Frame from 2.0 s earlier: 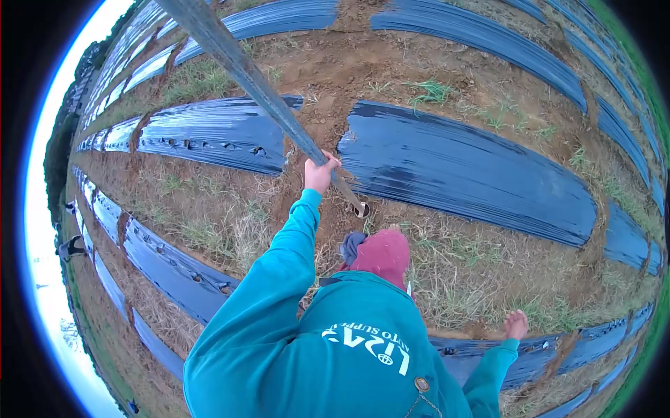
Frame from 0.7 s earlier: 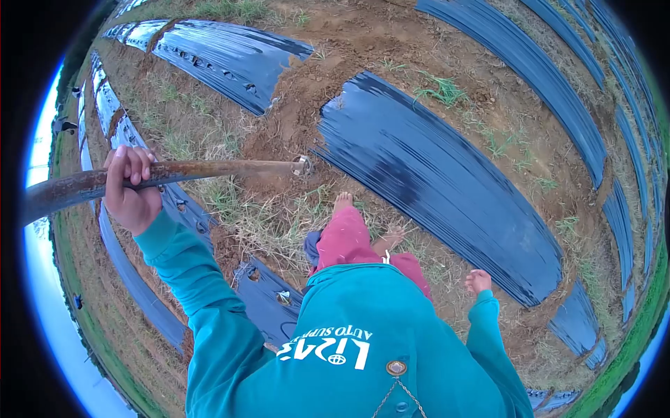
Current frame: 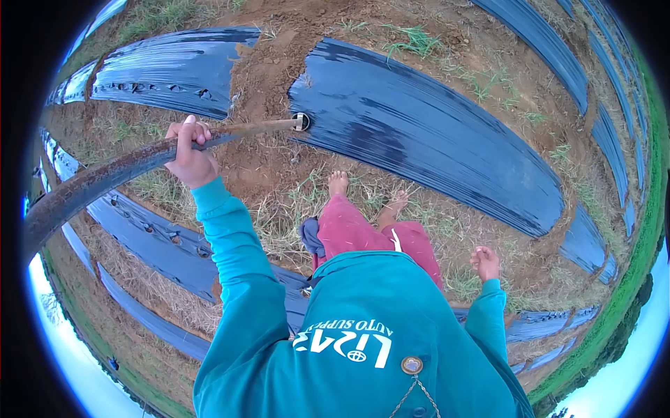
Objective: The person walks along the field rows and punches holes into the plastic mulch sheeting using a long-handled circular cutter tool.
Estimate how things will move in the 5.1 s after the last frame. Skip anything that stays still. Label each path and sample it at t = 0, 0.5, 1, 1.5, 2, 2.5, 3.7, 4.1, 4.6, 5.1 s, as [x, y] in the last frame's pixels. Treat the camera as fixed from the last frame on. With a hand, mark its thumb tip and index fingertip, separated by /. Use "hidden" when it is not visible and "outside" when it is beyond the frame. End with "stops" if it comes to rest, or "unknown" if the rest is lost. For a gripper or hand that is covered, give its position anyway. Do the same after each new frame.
long-handled circular hole cutter: [162, 155] [311, 231] [416, 271] [351, 197] [538, 295] [565, 277] [586, 282] [594, 275] [593, 301] [601, 267]
left hand: [189, 120]/[190, 137] [215, 285]/[221, 304] [390, 384]/[380, 388] [394, 171]/[386, 189] [575, 327]/[553, 344] [602, 287]/[588, 294] [606, 280]/[600, 284] [590, 274]/[586, 276] [622, 319]/[622, 322] [593, 270]/[592, 270]
right hand: [478, 253]/[476, 253] [481, 259]/[479, 259] [519, 252]/[516, 252] [498, 281]/[496, 280] [476, 290]/[473, 289] [484, 293]/[481, 293] [480, 319]/[476, 318] [472, 333]/[470, 332] [470, 331]/[468, 329] [473, 339]/[471, 337]

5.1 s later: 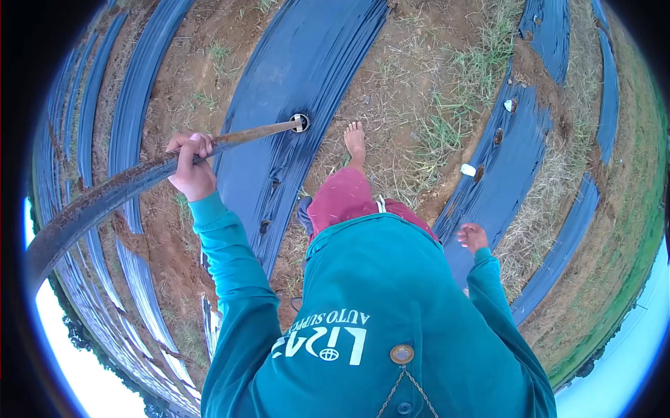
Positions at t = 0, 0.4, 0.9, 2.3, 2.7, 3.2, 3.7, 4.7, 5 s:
long-handled circular hole cutter: [159, 167] outside outside outside hidden hidden hidden hidden hidden
right hand: [463, 232]/[460, 232] [481, 176]/[477, 176] [481, 147]/[477, 148] [521, 119]/[516, 119] [521, 117]/[517, 117] [530, 85]/[526, 86] [553, 40]/[550, 41] outside unknown

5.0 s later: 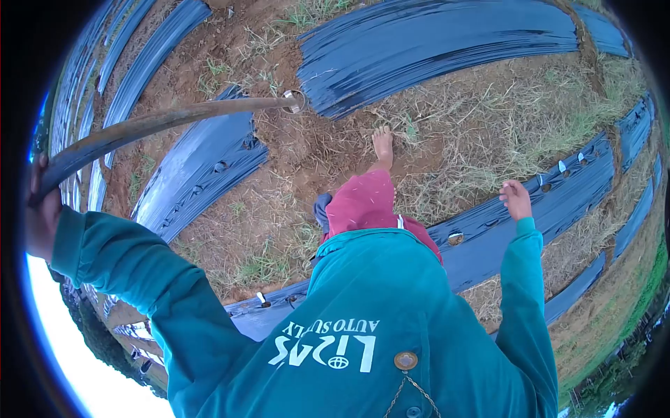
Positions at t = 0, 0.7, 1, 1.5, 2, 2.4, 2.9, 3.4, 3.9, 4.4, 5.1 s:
long-handled circular hole cutter: [152, 122] [177, 34] [171, 39] [193, 26] [152, 76] [192, 57] outside outside outside hidden outside
right hand: [507, 183]/[505, 183] [524, 177]/[522, 180] [532, 127]/[530, 129] [541, 129]/[539, 133] [526, 127]/[524, 129] [535, 168]/[532, 170] [536, 188]/[533, 190] [541, 173]/[537, 175] [530, 212]/[526, 211] [509, 210]/[506, 210] [519, 210]/[515, 210]

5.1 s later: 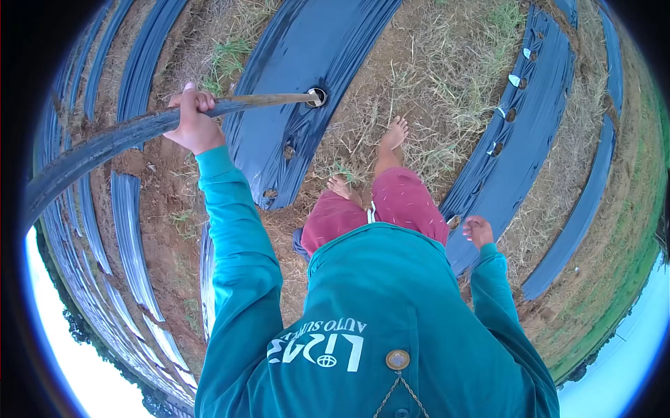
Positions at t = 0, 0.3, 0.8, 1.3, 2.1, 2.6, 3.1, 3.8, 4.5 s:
long-handled circular hole cutter: [159, 123] [175, 70] outside outside hidden hidden hidden hidden hidden
left hand: [192, 86]/[192, 104] [215, 38]/[211, 62] unknown
right hand: [471, 221]/[466, 221] [477, 217]/[473, 217] [500, 139]/[496, 140] [507, 145]/[503, 145] [516, 97]/[512, 98] [520, 91]/[516, 93] [533, 93]/[529, 93] [535, 35]/[532, 36] [547, 22]/[543, 22]

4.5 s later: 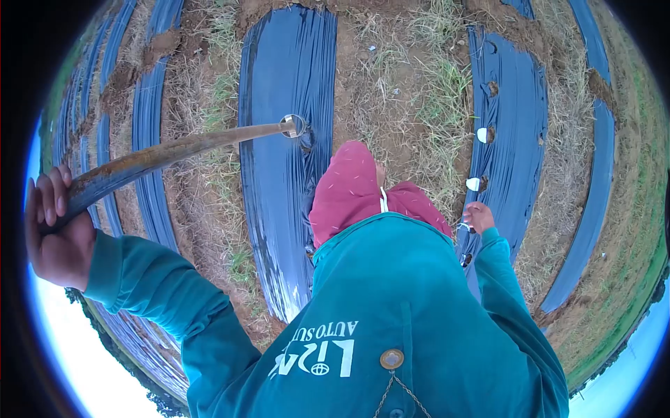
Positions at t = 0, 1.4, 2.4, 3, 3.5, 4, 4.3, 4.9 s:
long-handled circular hole cutter: [157, 157] outside hidden hidden hidden hidden hidden hidden
right hand: [471, 208]/[467, 207] [470, 98]/[466, 100] [493, 62]/[490, 65] outside unknown

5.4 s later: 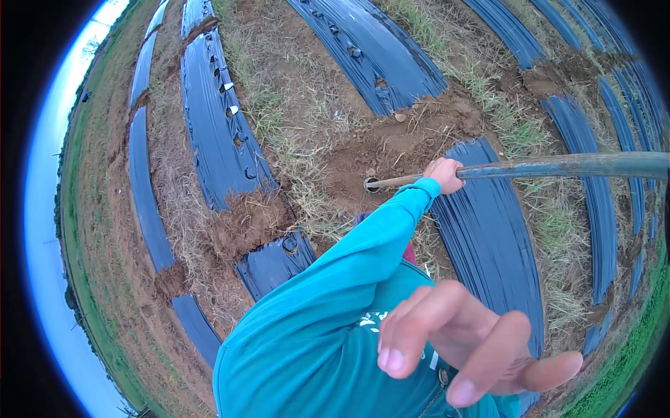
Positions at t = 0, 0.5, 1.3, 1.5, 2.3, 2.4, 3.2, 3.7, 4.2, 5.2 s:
long-handled circular hole cutter: [508, 169] [469, 83] [532, 149] [532, 159] [562, 262] [556, 264] [559, 256] [557, 353] [551, 342] [527, 409]
left hand: [462, 182]/[459, 179] [442, 131]/[434, 132] [555, 102]/[543, 104] [547, 127]/[535, 131] [616, 248]/[608, 246] [632, 252]/[624, 251] [540, 281]/[536, 278] [603, 358]/[591, 361] [568, 343]/[564, 342] outside
right hand: [582, 344]/[473, 397] [634, 317]/[653, 249] [408, 348]/[409, 347] [401, 372]/[397, 369] [370, 357]/[368, 354] [375, 358]/[372, 355] [355, 359]/[353, 356] [376, 358]/[373, 354] [376, 365]/[374, 361] [360, 382]/[359, 378]

